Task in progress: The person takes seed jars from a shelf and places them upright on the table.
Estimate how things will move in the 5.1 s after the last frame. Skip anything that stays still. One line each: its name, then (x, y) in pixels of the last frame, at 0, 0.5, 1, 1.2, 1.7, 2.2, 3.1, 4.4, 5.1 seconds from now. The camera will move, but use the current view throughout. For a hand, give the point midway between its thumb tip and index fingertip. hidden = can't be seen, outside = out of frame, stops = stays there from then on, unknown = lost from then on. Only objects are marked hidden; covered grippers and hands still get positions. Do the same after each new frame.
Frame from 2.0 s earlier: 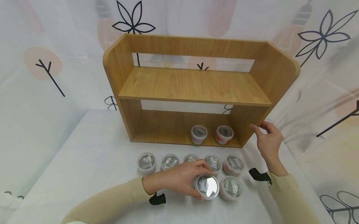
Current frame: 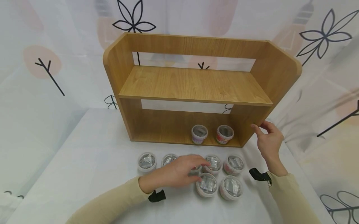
seed jar with purple label: (199, 134) (199, 134) (199, 134) (199, 134) (199, 134) (199, 134) (200, 133) (204, 135) (190, 142)
left hand: (212, 173) (211, 153) (215, 137) (215, 130) (213, 123) (209, 129) (207, 133) (211, 136) (197, 143)

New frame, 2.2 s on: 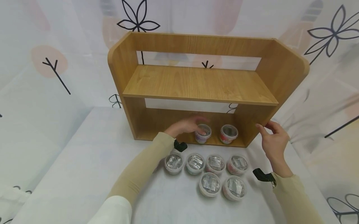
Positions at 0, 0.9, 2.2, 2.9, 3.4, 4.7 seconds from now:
seed jar with purple label: (203, 133) (203, 132) (207, 134) (193, 142) (185, 152) (186, 181)
left hand: (212, 128) (211, 132) (215, 136) (201, 143) (192, 153) (192, 181)

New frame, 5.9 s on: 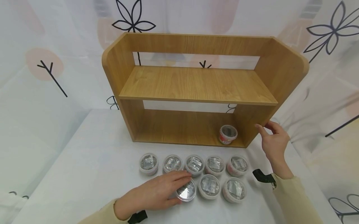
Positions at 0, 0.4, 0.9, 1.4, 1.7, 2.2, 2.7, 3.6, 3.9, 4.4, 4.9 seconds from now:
seed jar with red label: (228, 134) (228, 134) (228, 134) (228, 134) (228, 134) (227, 134) (228, 134) (229, 131) (228, 130) (223, 133) (215, 139)
left hand: (192, 191) (196, 177) (213, 142) (227, 125) (232, 125) (235, 133) (236, 134) (236, 128) (235, 126) (230, 130) (222, 138)

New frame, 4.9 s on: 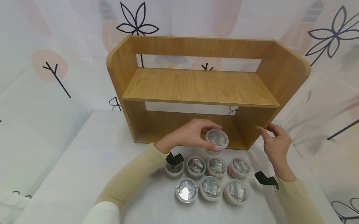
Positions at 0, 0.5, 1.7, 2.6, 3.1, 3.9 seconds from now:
seed jar with red label: (217, 141) (204, 146) (165, 171) (161, 184) stops
left hand: (224, 140) (212, 146) (171, 171) (166, 184) stops

